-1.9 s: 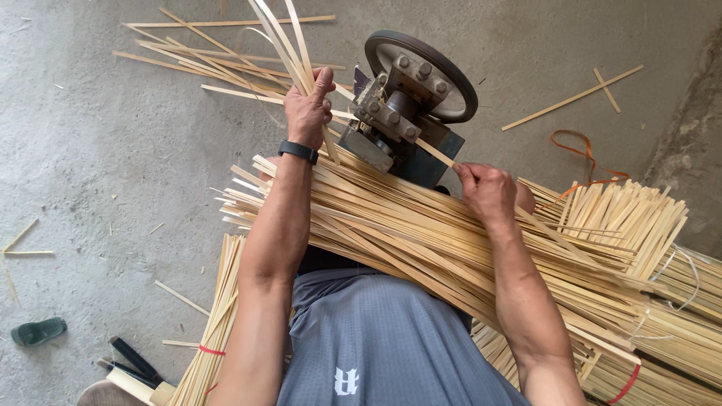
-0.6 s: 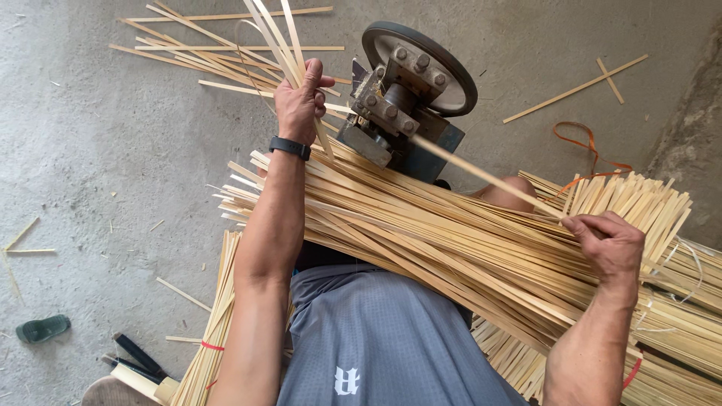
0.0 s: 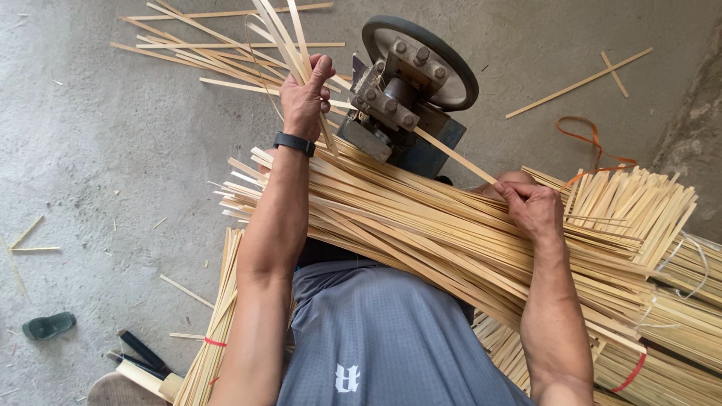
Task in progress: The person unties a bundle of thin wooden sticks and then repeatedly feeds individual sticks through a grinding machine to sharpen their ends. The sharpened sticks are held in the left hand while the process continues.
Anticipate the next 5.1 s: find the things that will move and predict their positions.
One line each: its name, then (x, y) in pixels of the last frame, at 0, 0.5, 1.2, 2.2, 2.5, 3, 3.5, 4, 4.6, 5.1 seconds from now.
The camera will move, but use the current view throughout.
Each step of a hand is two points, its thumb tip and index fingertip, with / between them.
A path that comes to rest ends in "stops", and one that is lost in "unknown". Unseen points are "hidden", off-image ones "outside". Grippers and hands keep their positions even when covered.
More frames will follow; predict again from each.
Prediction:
thin wooden strip: (479, 173) (239, 34) hidden hidden hidden hidden hidden hidden hidden hidden
thin wooden strip: hidden hidden hidden (554, 210) (499, 191) (314, 75) hidden hidden hidden hidden
thin wooden strip: hidden hidden hidden hidden hidden hidden (516, 223) (556, 217) (477, 173) (258, 34)
left hand: (325, 59)/(324, 59) (326, 57)/(325, 57) (308, 54)/(314, 53) (314, 53)/(319, 55) (325, 58)/(318, 56) (316, 56)/(317, 54) (317, 56)/(318, 54) (316, 57)/(318, 55) (322, 59)/(320, 56) (323, 59)/(321, 57)
right hand: (496, 187)/(502, 188) (447, 211)/(454, 196) (459, 216)/(469, 208) (576, 217)/(580, 224) (508, 193)/(509, 196) (471, 198)/(477, 196) (505, 220)/(509, 218) (582, 230)/(588, 235) (499, 189)/(505, 193) (489, 203)/(492, 200)

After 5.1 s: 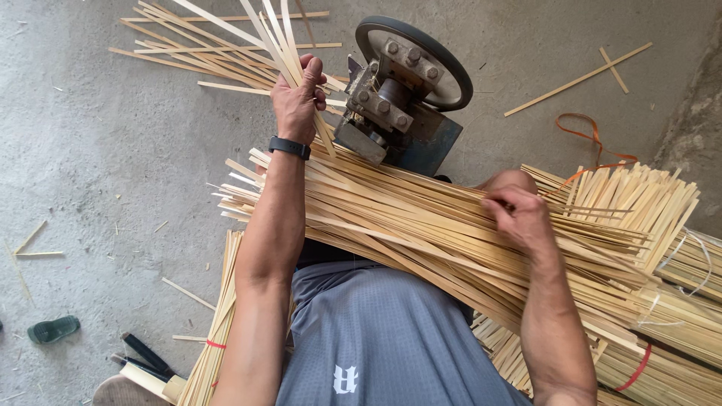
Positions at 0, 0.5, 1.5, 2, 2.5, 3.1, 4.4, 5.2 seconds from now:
small bunch of pale wooden strips: (290, 63) (292, 62) (294, 64) (290, 60) (292, 62) (292, 62) (294, 63) (453, 39)
thin wooden strip: (491, 197) (521, 198) hidden hidden hidden hidden hidden hidden
thin wooden strip: hidden hidden hidden hidden (473, 198) (544, 206) (223, 45) hidden
left hand: (314, 62)/(313, 59) (320, 63)/(316, 57) (319, 61)/(318, 58) (313, 54)/(313, 52) (315, 56)/(315, 54) (313, 61)/(313, 56) (311, 58)/(317, 69) (372, 76)/(374, 47)
right hand: (485, 202)/(488, 199) (487, 176)/(490, 177) (457, 204)/(464, 185) (460, 206)/(463, 197) (458, 199)/(457, 193) (549, 212)/(561, 208) (452, 194)/(456, 189) (471, 221)/(480, 214)

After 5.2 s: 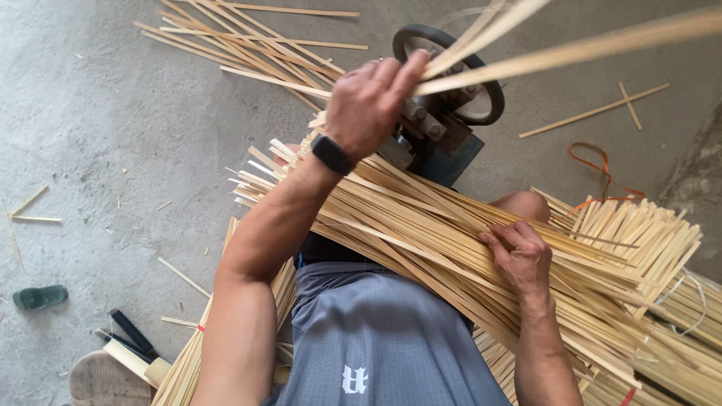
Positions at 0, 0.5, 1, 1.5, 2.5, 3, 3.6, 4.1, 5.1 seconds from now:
small bunch of pale wooden strips: (496, 52) (489, 29) (312, 43) (329, 52) (287, 50) (312, 60) (311, 54) (313, 57) (315, 58)
thin wooden strip: (491, 232) (550, 236) (526, 208) (425, 134) hidden hidden hidden hidden hidden
thin wooden strip: hidden hidden hidden hidden (540, 216) (461, 161) hidden hidden hidden
thin wooden strip: hidden hidden hidden hidden hidden hidden (516, 216) (542, 224) hidden
left hand: (410, 78)/(418, 49) (406, 61)/(406, 34) (344, 47)/(341, 53) (351, 52)/(356, 65) (303, 42)/(312, 54) (337, 58)/(339, 59) (336, 50)/(338, 52) (337, 57)/(339, 60) (346, 62)/(342, 60)
right hand: (483, 234)/(493, 229) (558, 240)/(559, 241) (524, 209)/(531, 209) (490, 192)/(492, 194) (534, 212)/(541, 208) (487, 186)/(491, 182) (512, 214)/(513, 214) (550, 227)/(555, 234) (527, 213)/(536, 223)

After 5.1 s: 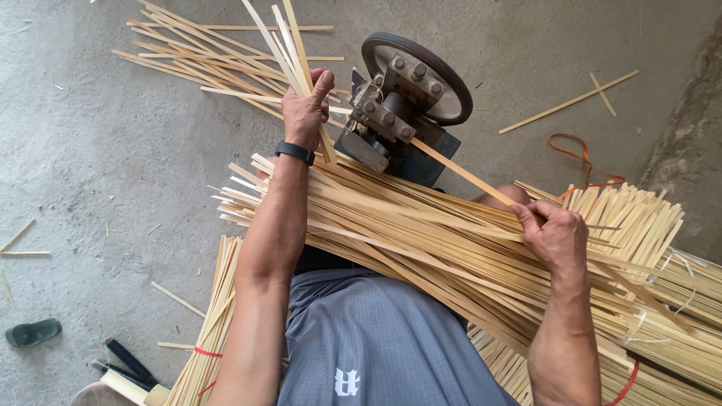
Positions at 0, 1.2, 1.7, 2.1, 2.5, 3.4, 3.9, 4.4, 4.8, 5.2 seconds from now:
thin wooden strip: hidden hidden (516, 205) (475, 183) (281, 53) hidden hidden hidden hidden hidden
thin wooden strip: hidden hidden hidden hidden hidden (553, 229) (476, 183) hidden hidden hidden
thin wooden strip: hidden hidden hidden hidden hidden hidden hidden hidden (500, 211) (552, 227)
right hand: (517, 208)/(526, 216) (562, 218)/(571, 248) (516, 203)/(535, 225) (489, 196)/(499, 206) (448, 206)/(450, 205) (560, 234)/(564, 234) (488, 195)/(490, 199) (475, 206)/(480, 199) (499, 216)/(498, 219) (577, 231)/(585, 238)

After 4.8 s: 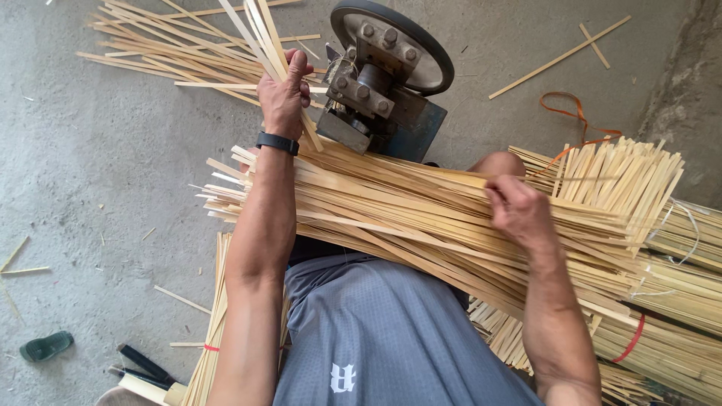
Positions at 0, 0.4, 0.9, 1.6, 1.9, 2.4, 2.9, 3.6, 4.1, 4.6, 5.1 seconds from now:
small bunch of pale wooden strips: (272, 59) (268, 58) (273, 59) (274, 59) (271, 57) (210, 84) (314, 97) (294, 94) (218, 77) (218, 69) (233, 58)
thin wooden strip: (491, 183) (546, 193) (490, 164) hidden hidden hidden hidden hidden hidden hidden hidden
thin wooden strip: hidden hidden hidden (452, 172) (455, 171) (462, 160) (392, 122) (408, 143) (522, 182) (420, 127) hidden
left hand: (300, 54)/(299, 54) (293, 54)/(295, 53) (301, 55)/(296, 52) (301, 61)/(299, 59) (297, 61)/(296, 57) (270, 102)/(270, 94) (364, 143)/(362, 137) (336, 119)/(343, 109) (254, 83)/(262, 77) (250, 69)/(259, 74) (252, 67)/(264, 53)
right hand: (490, 187)/(490, 191) (570, 194)/(580, 200) (499, 168)/(504, 171) (448, 170)/(447, 173) (455, 161)/(456, 165) (489, 142)/(489, 146) (453, 98)/(448, 102) (441, 168)/(441, 160) (519, 178)/(534, 202) (464, 155)/(470, 165) (440, 173)/(443, 173)

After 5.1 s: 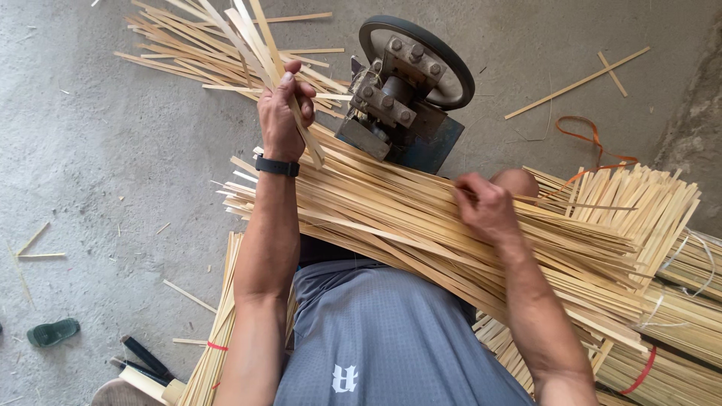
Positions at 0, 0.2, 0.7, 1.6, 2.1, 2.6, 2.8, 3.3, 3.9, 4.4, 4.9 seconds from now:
small bunch of pale wooden strips: (266, 65) (259, 59) (274, 61) (283, 63) (273, 44) (267, 41) (271, 41) (281, 46) (282, 55) stops
thin wooden strip: (465, 189) (534, 194) (457, 157) hidden hidden hidden hidden hidden hidden hidden hidden
thin wooden strip: hidden hidden hidden hidden hidden (468, 215) (483, 204) (558, 213) (462, 167) (279, 50) hidden
thin wooden strip: hidden hidden hidden hidden hidden hidden hidden hidden hidden (461, 187) (543, 214)
left hand: (284, 74)/(295, 62) (280, 70)/(290, 57) (306, 70)/(309, 66) (311, 67)/(313, 63) (307, 60)/(308, 55) (308, 65)/(310, 62) (310, 66)/(313, 64) (312, 68)/(314, 67) (314, 71)/(315, 69) (311, 71)/(312, 69) (307, 69)/(308, 67)
right hand: (455, 188)/(458, 188) (525, 194)/(529, 192) (467, 165)/(471, 165) (438, 202)/(444, 187) (444, 205)/(446, 195) (447, 215)/(464, 211) (466, 214)/(472, 206) (542, 208)/(554, 214) (473, 175)/(474, 175) (450, 182)/(451, 176) (541, 214)/(552, 216)

